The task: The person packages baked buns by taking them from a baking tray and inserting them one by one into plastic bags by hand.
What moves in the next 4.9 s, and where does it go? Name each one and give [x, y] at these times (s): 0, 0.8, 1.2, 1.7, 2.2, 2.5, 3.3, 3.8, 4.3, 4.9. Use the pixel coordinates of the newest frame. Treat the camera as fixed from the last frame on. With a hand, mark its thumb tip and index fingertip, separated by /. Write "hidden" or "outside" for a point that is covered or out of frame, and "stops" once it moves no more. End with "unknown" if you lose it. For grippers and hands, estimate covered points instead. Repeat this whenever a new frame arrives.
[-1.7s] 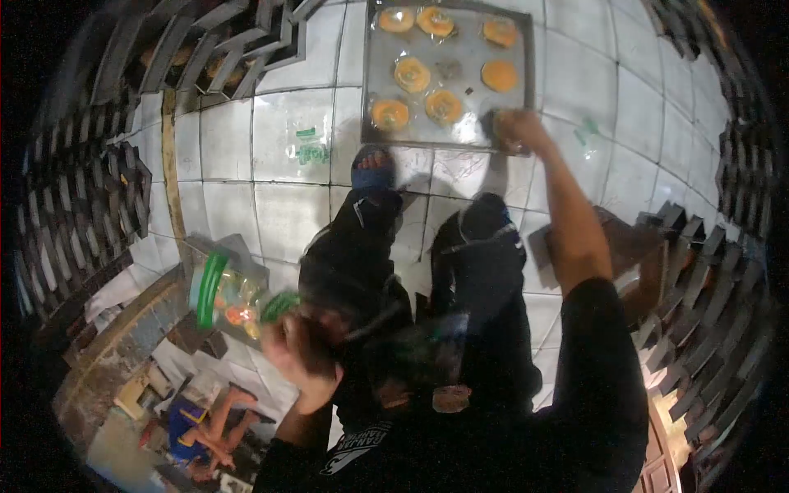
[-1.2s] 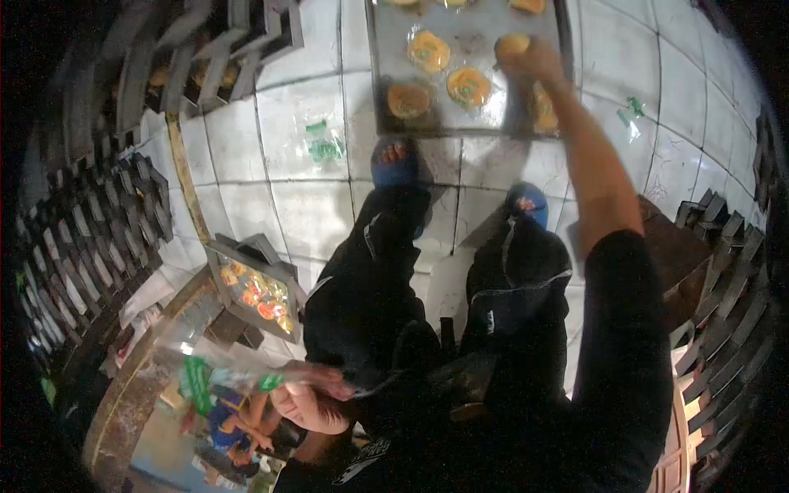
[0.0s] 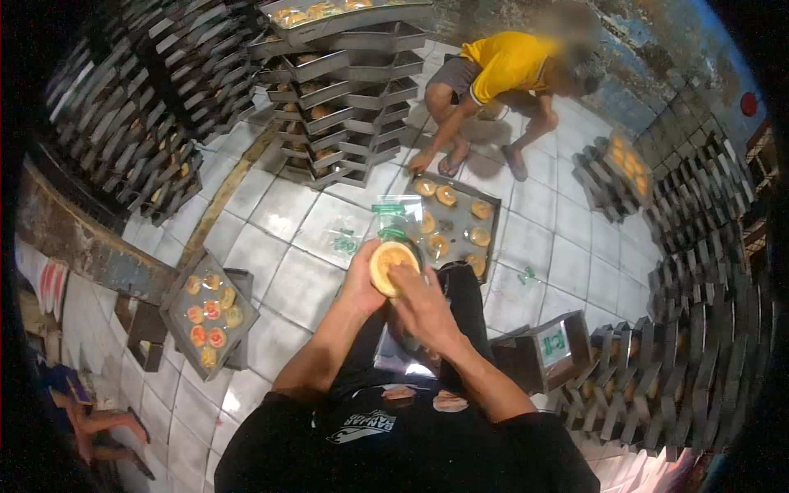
round golden bun: [392, 265] [394, 238] [382, 274] [395, 255] [394, 281] [396, 251] hidden hidden hidden hidden
clear plastic bag with green print: [397, 230] [392, 244] [382, 272] [395, 255] [395, 282] [394, 248] hidden hidden hidden hidden
left hand: [382, 241]/[402, 240] [362, 225]/[396, 221] [356, 240]/[373, 234] [357, 230]/[367, 238] [364, 276]/[368, 284] [345, 236]/[376, 231] [382, 290]/[376, 278] [400, 314]/[400, 315] [399, 300]/[395, 294] [400, 298]/[397, 289]
right hand: [401, 302]/[398, 273] [381, 326]/[391, 324] [398, 281]/[403, 264] [430, 225]/[428, 245] [421, 296]/[410, 303] [428, 271]/[434, 260] [476, 344]/[365, 270] [457, 301]/[473, 271] [468, 288]/[470, 281] [468, 282]/[469, 278]

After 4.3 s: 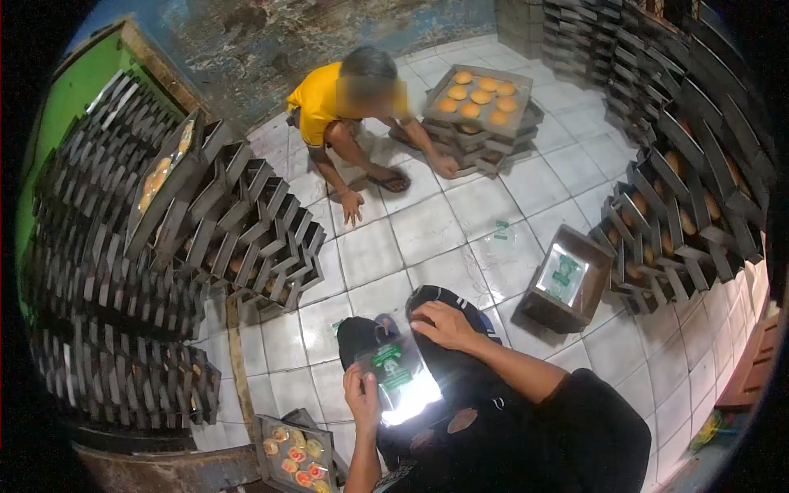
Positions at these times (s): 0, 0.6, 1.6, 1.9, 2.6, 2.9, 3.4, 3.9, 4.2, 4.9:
round golden bun: [470, 110] [470, 110] [470, 110] [470, 110] [393, 252] [388, 256] [378, 324] [330, 341] [322, 327] [336, 330]
clear plastic bag with green print: hidden hidden [405, 405] [399, 410] [357, 324] [348, 314] [352, 313] [336, 332] [327, 325] [337, 337]
left hand: [372, 376]/[368, 372] [373, 373]/[368, 367] [385, 404]/[381, 390] [383, 414]/[376, 400] [351, 339]/[361, 339] [339, 334]/[353, 332] [340, 308]/[356, 303] [337, 350]/[345, 332] [318, 336]/[333, 313] [313, 337]/[336, 314]
right hand: [417, 325]/[418, 315] [416, 318]/[417, 311] [425, 381]/[416, 354] [421, 402]/[411, 398] [384, 249]/[396, 236] [388, 268]/[390, 246] [397, 334]/[378, 323] [362, 361]/[340, 342] [345, 347]/[329, 335] [354, 383]/[362, 377]

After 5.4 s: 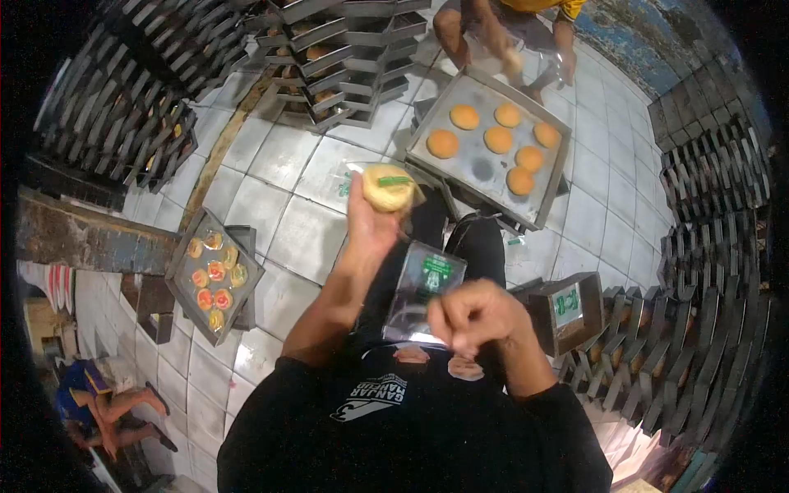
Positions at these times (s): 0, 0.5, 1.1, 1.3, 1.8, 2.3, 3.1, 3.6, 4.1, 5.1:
round golden bun: [387, 187] [428, 224] [423, 206] [415, 233] [486, 169] stops
round golden bun: [443, 144] [443, 144] [443, 144] [443, 144] [443, 144] [443, 144] [448, 153] [458, 218] [399, 220] [381, 193]
clear plastic bag with green print: [387, 189] [428, 221] [423, 202] [415, 233] [486, 169] stops
clear plastic bag with green print: hidden hidden hidden hidden hidden [434, 289] [410, 215] [422, 175] [377, 190] [383, 194]
left hand: [354, 174]/[389, 168] [413, 195]/[423, 193] [381, 194]/[386, 207] [383, 236]/[389, 246] [438, 232]/[434, 202] [423, 259]/[427, 251] [387, 195]/[401, 203] [418, 167]/[432, 175] [383, 206]/[407, 201] [350, 182]/[390, 175]
right hand: [455, 346]/[472, 331] [447, 208]/[451, 206] [466, 196]/[469, 217] [447, 251]/[448, 267] [501, 216]/[512, 208] [476, 263]/[478, 256] [443, 150]/[453, 145] [465, 239]/[472, 215] [413, 250]/[410, 221] [414, 273]/[423, 259]

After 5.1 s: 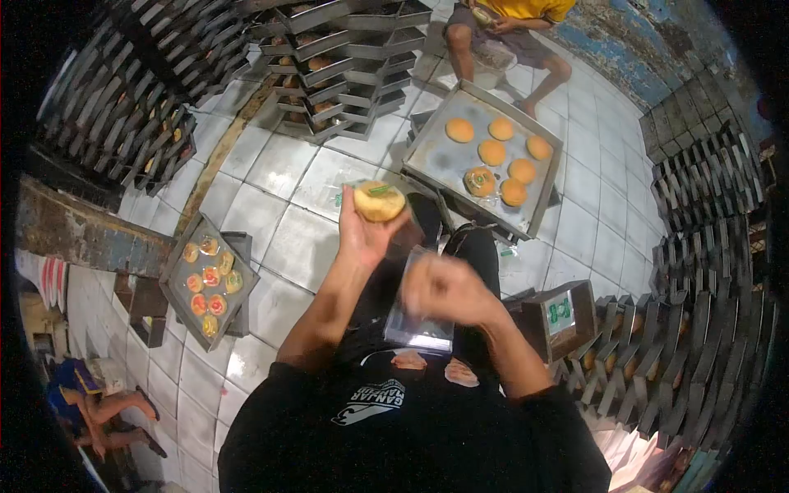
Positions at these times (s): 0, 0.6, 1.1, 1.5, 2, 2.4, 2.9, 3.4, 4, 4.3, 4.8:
round golden bun: [378, 201] [420, 236] [414, 221] [419, 237] [435, 156] stops
round golden bun: [513, 192] [513, 192] [513, 192] [513, 192] [513, 192] [513, 192] [512, 192] [508, 192] [432, 226] [418, 207] [418, 197]
clear plastic bag with green print: [380, 203] [421, 231] [414, 220] [419, 237] [435, 156] stops
clear plastic bag with green print: hidden hidden hidden hidden [425, 296] [461, 284] [424, 197] [413, 183] [420, 196] [418, 198] [420, 205]
left hand: [351, 187]/[389, 182] [396, 188]/[406, 195] [371, 187]/[377, 193] [384, 229]/[389, 238] [414, 277]/[420, 251] [435, 291]/[435, 294] [417, 212]/[423, 222] [398, 189]/[411, 198] [418, 200]/[441, 207] [407, 213]/[424, 204] [384, 181]/[424, 184]
right hand: [413, 273]/[421, 259] [436, 195]/[443, 208] [452, 188]/[455, 212] [439, 252]/[432, 260] [448, 256]/[456, 233] [504, 274]/[499, 267] [519, 182]/[529, 185] [509, 190]/[512, 185] [442, 253]/[448, 223] [431, 249]/[423, 217] [408, 267]/[414, 259]

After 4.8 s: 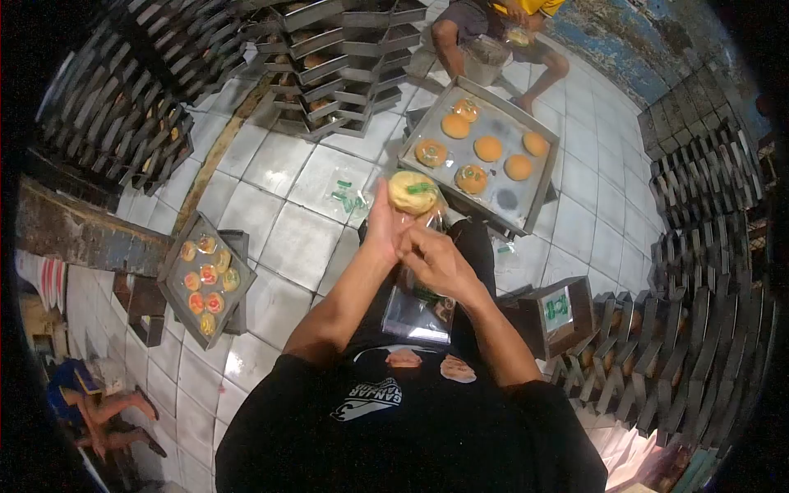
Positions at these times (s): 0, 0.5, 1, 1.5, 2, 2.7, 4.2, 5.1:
round golden bun: [412, 192] [398, 231] [412, 225] [409, 230] [504, 190] [504, 204] stops
round golden bun: [519, 166] [519, 166] [519, 166] [519, 166] [519, 166] [519, 166] [407, 228] [404, 188]
clear plastic bag with green print: [413, 200] [401, 225] [412, 222] [409, 231] [503, 190] [504, 204] stops
clear plastic bag with green print: hidden hidden hidden hidden [432, 287] [432, 227] [409, 194] [404, 195]
left hand: [377, 177]/[418, 179] [363, 193]/[387, 193] [370, 177]/[383, 195] [374, 234]/[379, 247] [435, 219]/[432, 193] [421, 237]/[420, 246] [398, 197]/[420, 199] [368, 177]/[410, 174]
right hand: [401, 262]/[406, 254] [421, 229]/[426, 215] [447, 189]/[446, 211] [441, 242]/[438, 258] [514, 222]/[520, 214] [515, 226]/[520, 212] [420, 253]/[424, 223] [401, 252]/[403, 243]

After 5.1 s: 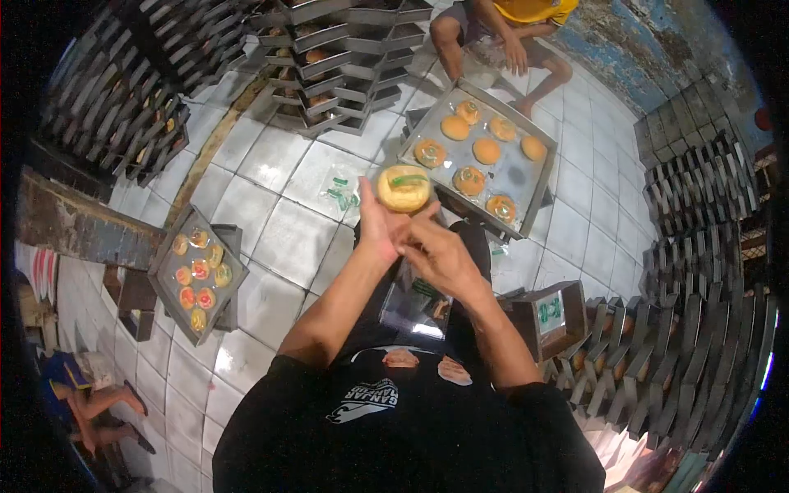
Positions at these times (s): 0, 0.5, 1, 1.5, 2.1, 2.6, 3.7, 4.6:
round golden bun: [403, 187] [392, 195] [411, 231] [409, 211] [517, 182] [533, 144] stops
round golden bun: [486, 150] [486, 150] [486, 150] [486, 150] [486, 150] [486, 150] [483, 151] [420, 205]
clear plastic bag with green print: [404, 195] [394, 200] [411, 228] [409, 211] [517, 182] [533, 144] stops
clear plastic bag with green print: hidden hidden hidden hidden [431, 282] [451, 269] [397, 178] [418, 197]
left hand: [371, 175]/[414, 174] [361, 178]/[395, 176] [393, 198]/[410, 196] [371, 207]/[375, 218] [433, 241]/[432, 208] [424, 287]/[430, 281] [388, 189]/[398, 197] [405, 214]/[423, 205]
right hand: [404, 252]/[407, 243] [394, 287]/[410, 281] [433, 213]/[438, 208] [448, 216]/[449, 238] [519, 217]/[527, 211] [484, 278]/[482, 273] [485, 150]/[486, 143] [428, 244]/[423, 210]

